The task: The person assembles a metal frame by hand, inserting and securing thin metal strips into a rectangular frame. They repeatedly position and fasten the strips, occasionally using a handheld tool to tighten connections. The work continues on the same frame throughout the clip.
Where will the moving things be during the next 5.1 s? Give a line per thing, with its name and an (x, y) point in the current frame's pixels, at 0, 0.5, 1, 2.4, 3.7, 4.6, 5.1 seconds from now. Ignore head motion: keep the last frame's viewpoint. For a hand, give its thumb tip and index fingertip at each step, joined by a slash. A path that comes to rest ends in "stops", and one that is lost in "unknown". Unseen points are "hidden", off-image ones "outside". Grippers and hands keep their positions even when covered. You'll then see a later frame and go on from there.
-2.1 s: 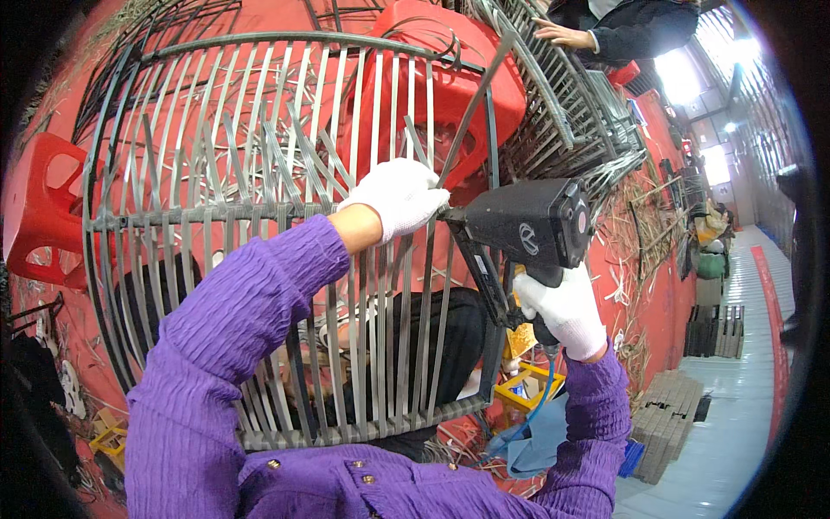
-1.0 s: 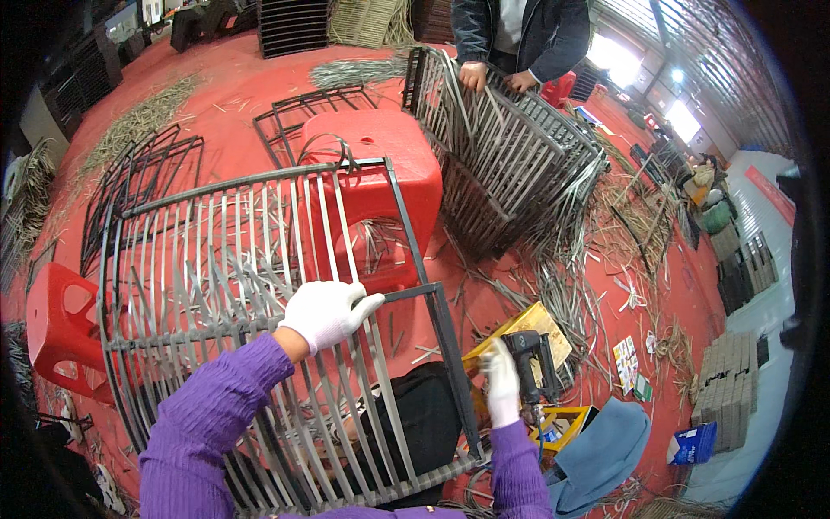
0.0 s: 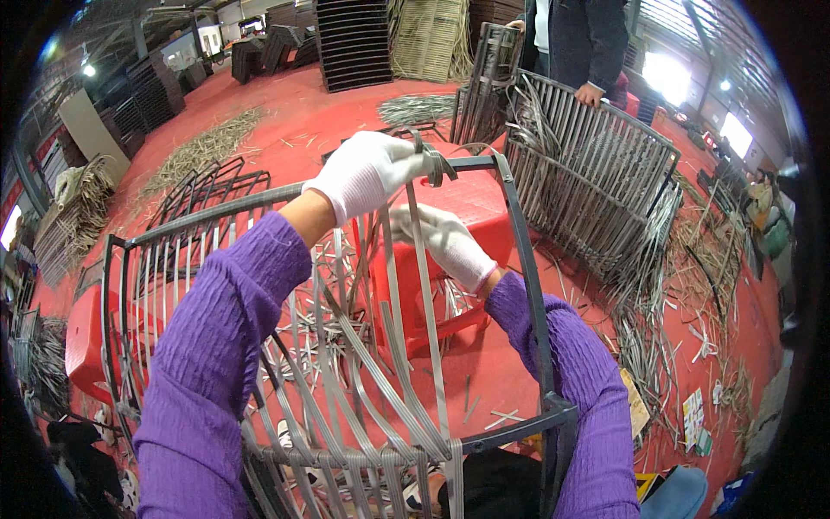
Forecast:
metal frame with grey slats: (331, 441) (345, 457) (345, 453) (337, 460) (356, 456) (352, 466) (311, 427)
long grey wrapping strip: (431, 158) (433, 160) (441, 164) (421, 173) (464, 196) (458, 185) (444, 226)
left hand: (427, 164)/(416, 167) (402, 150)/(393, 150) (425, 162)/(420, 164) (408, 156)/(411, 152) (456, 174)/(463, 161) (447, 183)/(433, 190) (462, 438)/(432, 433)
right hand: (402, 219)/(388, 213) (423, 198)/(411, 177) (423, 208)/(424, 179) (430, 250)/(420, 252) (480, 214)/(448, 215) (441, 196)/(433, 193) (544, 420)/(540, 412)

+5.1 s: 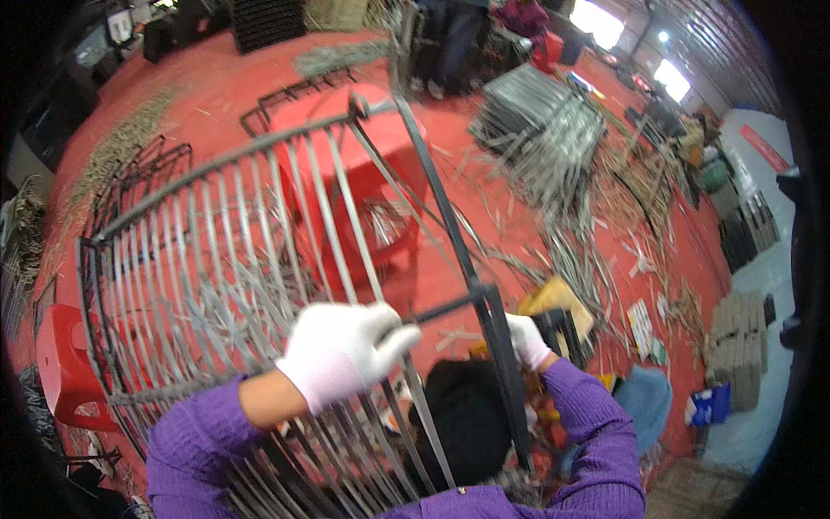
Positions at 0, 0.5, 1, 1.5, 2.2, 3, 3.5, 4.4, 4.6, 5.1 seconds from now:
metal frame with grey slats: (272, 357) (308, 384) (294, 355) (287, 347) (294, 344) (291, 335) (292, 336) (320, 329) (313, 333) (297, 336)
black pneumatic staple gun: (558, 332) (558, 332) (558, 332) (558, 332) (558, 332) (558, 332) (558, 332) (548, 327) (552, 335) (532, 301)
short grey rattan strip: hidden hidden hidden (406, 298) (411, 289) (402, 277) (409, 285) (421, 284) (413, 257) (425, 255)
left hand: (411, 337)/(382, 340) (418, 324)/(383, 320) (409, 324)/(381, 320) (412, 330)/(384, 318) (420, 313)/(413, 300) (409, 295)/(403, 288) (405, 285)/(408, 285) (408, 287)/(406, 285) (411, 281)/(394, 296) (417, 281)/(400, 291)
right hand: (489, 327)/(483, 320) (467, 499)/(460, 502) (484, 488)/(473, 494) (406, 284)/(408, 294) (409, 280)/(408, 283) (394, 268)/(401, 277) (432, 291)/(424, 300) (556, 313)/(559, 302) (544, 353)/(557, 345) (550, 331)/(556, 342)

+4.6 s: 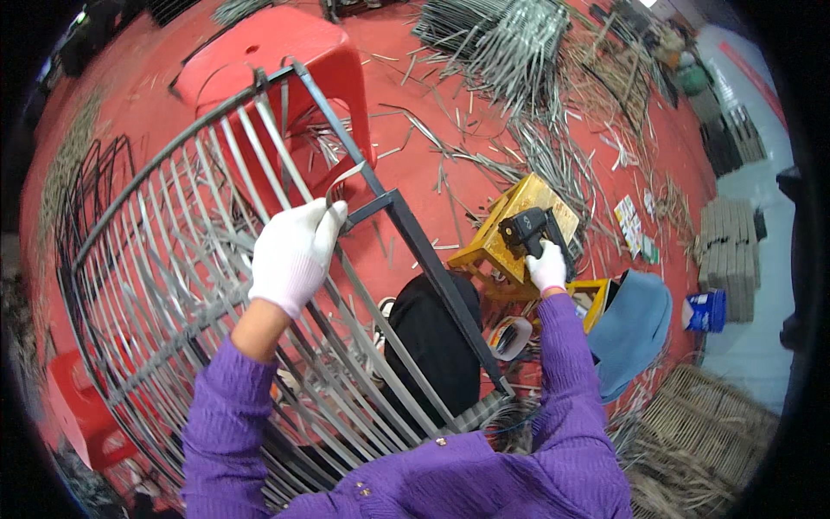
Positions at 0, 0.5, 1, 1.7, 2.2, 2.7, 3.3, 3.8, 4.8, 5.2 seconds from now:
metal frame with grey slats: (246, 296) (230, 305) (224, 309) (217, 312) (230, 308) (209, 327) (235, 336) (221, 338) stops
black pneumatic staple gun: (534, 237) (483, 217) (396, 204) (540, 176) (535, 233) (542, 230) stops
short grey rattan strip: (340, 179) (346, 177) (333, 209) (227, 212) (257, 216) (294, 220) stops
long grey wrapping strip: (259, 80) (259, 80) (259, 80) (259, 80) (259, 80) (259, 80) (243, 24) (240, 34) (229, 37) (257, 56)
left hand: (341, 208)/(330, 229) (348, 206)/(336, 221) (349, 204)/(340, 219) (332, 202)/(327, 212) (374, 226)/(349, 235) (304, 118)/(293, 104) (231, 26)/(239, 22) (223, 58)/(234, 29) (207, 38)/(206, 28) (213, 52)/(218, 38)
right hand: (528, 259)/(541, 248) (520, 250)/(530, 263) (439, 245)/(456, 253) (556, 191)/(557, 207) (509, 236)/(523, 215) (300, 167)/(294, 175) (246, 42)/(237, 26) (247, 64)/(238, 75) (217, 45)/(213, 47) (345, 202)/(343, 221)

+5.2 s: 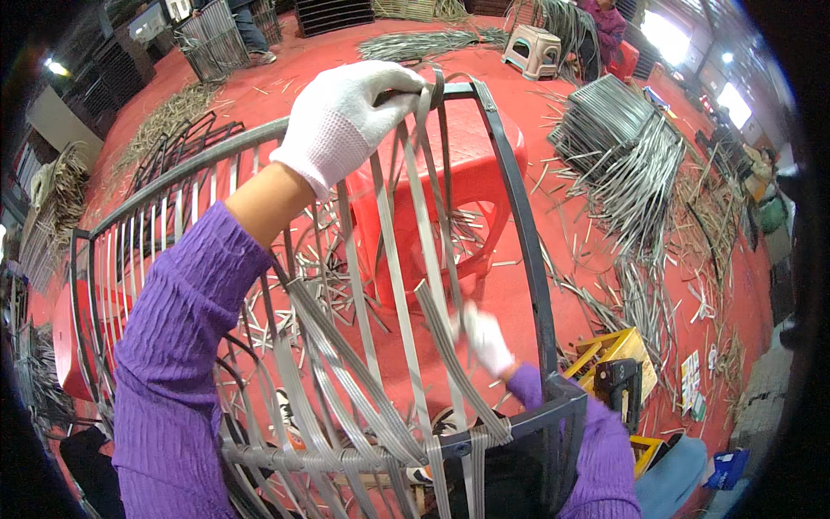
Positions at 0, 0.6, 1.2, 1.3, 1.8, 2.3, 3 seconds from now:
metal frame with grey slats: (331, 452) (350, 450) (366, 458) (361, 460) (351, 454) (336, 450) (340, 467)
long grey wrapping strip: (434, 123) (449, 117) (470, 106) (486, 100) (511, 99) (441, 122) hidden
left hand: (410, 101)/(417, 86) (442, 129)/(454, 104) (471, 99)/(497, 82) (453, 110)/(493, 102) (455, 79)/(456, 81) (427, 82)/(395, 85) (487, 428)/(432, 415)
right hand: (466, 312)/(452, 328) (450, 144)/(433, 148) (485, 142)/(459, 155) (483, 139)/(457, 151) (478, 135)/(460, 113) (449, 175)/(439, 178) outside

